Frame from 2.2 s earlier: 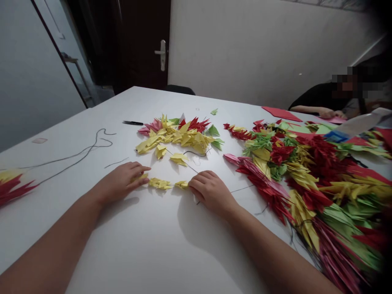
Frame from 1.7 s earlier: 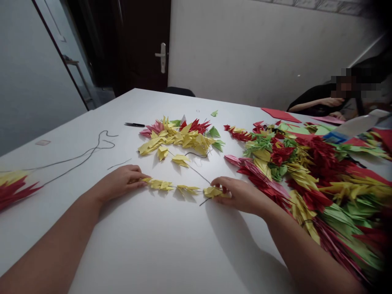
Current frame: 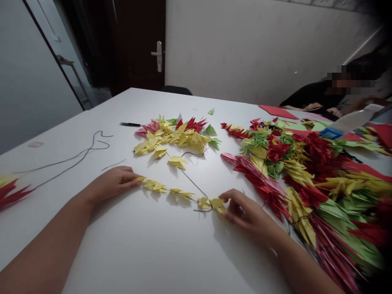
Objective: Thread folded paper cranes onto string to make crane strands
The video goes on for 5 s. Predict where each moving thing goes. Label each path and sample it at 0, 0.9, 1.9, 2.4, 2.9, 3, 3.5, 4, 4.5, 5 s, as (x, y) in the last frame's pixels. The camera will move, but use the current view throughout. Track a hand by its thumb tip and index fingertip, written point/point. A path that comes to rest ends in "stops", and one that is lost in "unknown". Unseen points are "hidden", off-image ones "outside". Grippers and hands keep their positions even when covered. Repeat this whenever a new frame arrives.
short yellow paper crane strand: (181, 194) (182, 196) (182, 196) (179, 196) (168, 209) stops
bunched yellow paper crane strand: (171, 141) (175, 141) (179, 141) stops
left hand: (141, 181)/(143, 183) (141, 181)/(144, 183) (120, 154)/(119, 165) (129, 174)/(116, 182) (128, 175)/(128, 173) (132, 170)/(133, 169) (170, 161)/(175, 156) (168, 155)/(169, 152) (172, 153)/(169, 158) (172, 153)/(166, 157)
right hand: (222, 211)/(219, 202) (209, 163)/(207, 156) (178, 162)/(171, 157) (183, 173)/(180, 171) (173, 206)/(162, 196) (174, 209)/(163, 197) (190, 169)/(189, 173) (170, 154)/(171, 159) (174, 154)/(176, 160) (175, 156)/(177, 157)

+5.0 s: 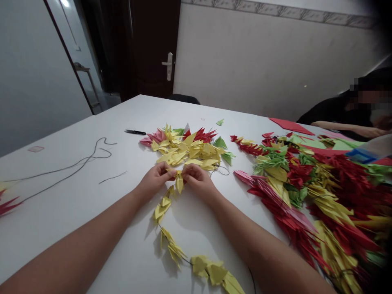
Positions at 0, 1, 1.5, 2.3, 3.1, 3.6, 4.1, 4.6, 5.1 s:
left hand: (178, 170)/(171, 174) (179, 172)/(169, 175) (179, 173)/(169, 176) (178, 172)/(169, 175) (177, 173)/(169, 173) (176, 175)/(173, 173) (170, 169)/(172, 166) stops
right hand: (181, 175)/(184, 174) (178, 176)/(183, 178) (176, 179)/(183, 178) (179, 173)/(185, 176) (178, 174)/(182, 175) (183, 173)/(187, 172) (188, 170)/(185, 166) (177, 180)/(180, 177) (183, 181)/(183, 182)

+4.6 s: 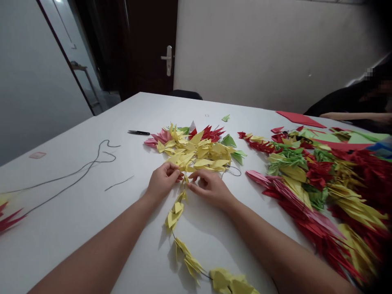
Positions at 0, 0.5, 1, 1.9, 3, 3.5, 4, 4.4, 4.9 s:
short yellow paper crane strand: (189, 259) (189, 258) (189, 255) (190, 255) (195, 253) stops
left hand: (182, 171)/(178, 170) (180, 172)/(177, 175) (177, 173)/(173, 175) (191, 185)/(180, 184) (190, 185)/(178, 194) (187, 179)/(180, 184) (189, 177)/(182, 184) (189, 179)/(181, 185) (191, 182)/(183, 186)
right hand: (188, 184)/(190, 181) (194, 185)/(194, 186) (192, 184)/(194, 185) (194, 182)/(196, 184) (195, 181)/(199, 185) (191, 182)/(195, 178) (195, 184)/(192, 184) (189, 185)/(193, 183) (191, 186)/(194, 180)

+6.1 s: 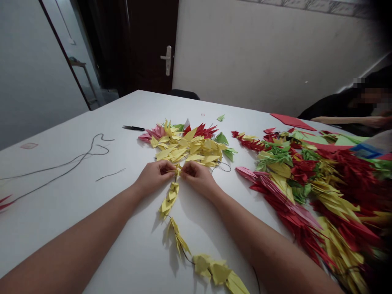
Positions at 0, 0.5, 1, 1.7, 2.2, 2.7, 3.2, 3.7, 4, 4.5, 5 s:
short yellow paper crane strand: (179, 238) (179, 239) (179, 238) (180, 240) (180, 240) (179, 240) (183, 232) (184, 226) (184, 227) (185, 231) (185, 231)
left hand: (176, 173)/(175, 171) (169, 167)/(170, 166) (170, 168)/(171, 165) (170, 165)/(168, 164) (170, 165)/(168, 164) (170, 168)/(171, 167) (180, 179)/(169, 183) (182, 181)/(172, 187) (180, 181)/(168, 186) (182, 182)/(169, 186) (179, 175)/(174, 182)
right hand: (182, 174)/(182, 173) (175, 178)/(176, 177) (172, 187)/(169, 188) (174, 187)/(172, 188) (172, 189)/(168, 188) (180, 182)/(181, 183) (181, 178)/(186, 180) (181, 173)/(185, 178) (180, 173)/(186, 177) stops

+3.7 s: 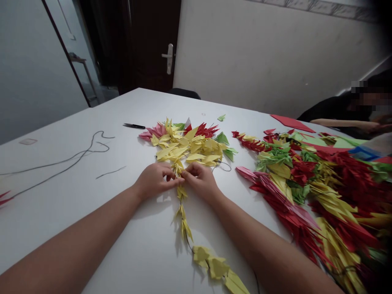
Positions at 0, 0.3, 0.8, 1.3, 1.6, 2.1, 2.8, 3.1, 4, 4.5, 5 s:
left hand: (183, 180)/(173, 185) (181, 180)/(169, 185) (183, 181)/(170, 185) (180, 173)/(175, 180) (180, 172)/(176, 179) (180, 173)/(175, 180) (179, 174)/(173, 181) (180, 175)/(173, 181) (180, 178)/(172, 181) (177, 175)/(175, 170) (174, 177)/(177, 174)
right hand: (182, 172)/(186, 177) (181, 172)/(187, 176) (180, 172)/(187, 176) (181, 171)/(185, 174) (182, 172)/(185, 175) (182, 176)/(187, 176) (181, 173)/(185, 176) (180, 174)/(185, 178) (181, 177)/(189, 178) (184, 189)/(189, 182) (184, 190)/(187, 184)

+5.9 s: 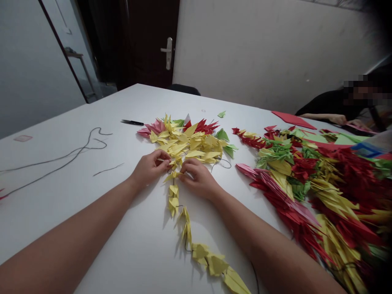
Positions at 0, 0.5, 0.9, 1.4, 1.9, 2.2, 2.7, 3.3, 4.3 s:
short yellow paper crane strand: (186, 228) (186, 228) (185, 226) (185, 227) (184, 227) (184, 227) (183, 220) (184, 223) (185, 222)
left hand: (171, 162)/(169, 161) (174, 175)/(170, 174) (172, 169)/(168, 171) (172, 168)/(166, 171) (171, 166)/(165, 168) (163, 154)/(159, 166) (177, 180)/(170, 184) (178, 184)/(170, 190) (176, 172)/(169, 177)
right hand: (180, 175)/(181, 177) (181, 172)/(185, 175) (180, 171)/(185, 171) (173, 190)/(171, 188) (173, 194)/(171, 182) (177, 184)/(176, 186) (182, 174)/(184, 179) (182, 172)/(186, 179) (183, 177)/(190, 176)

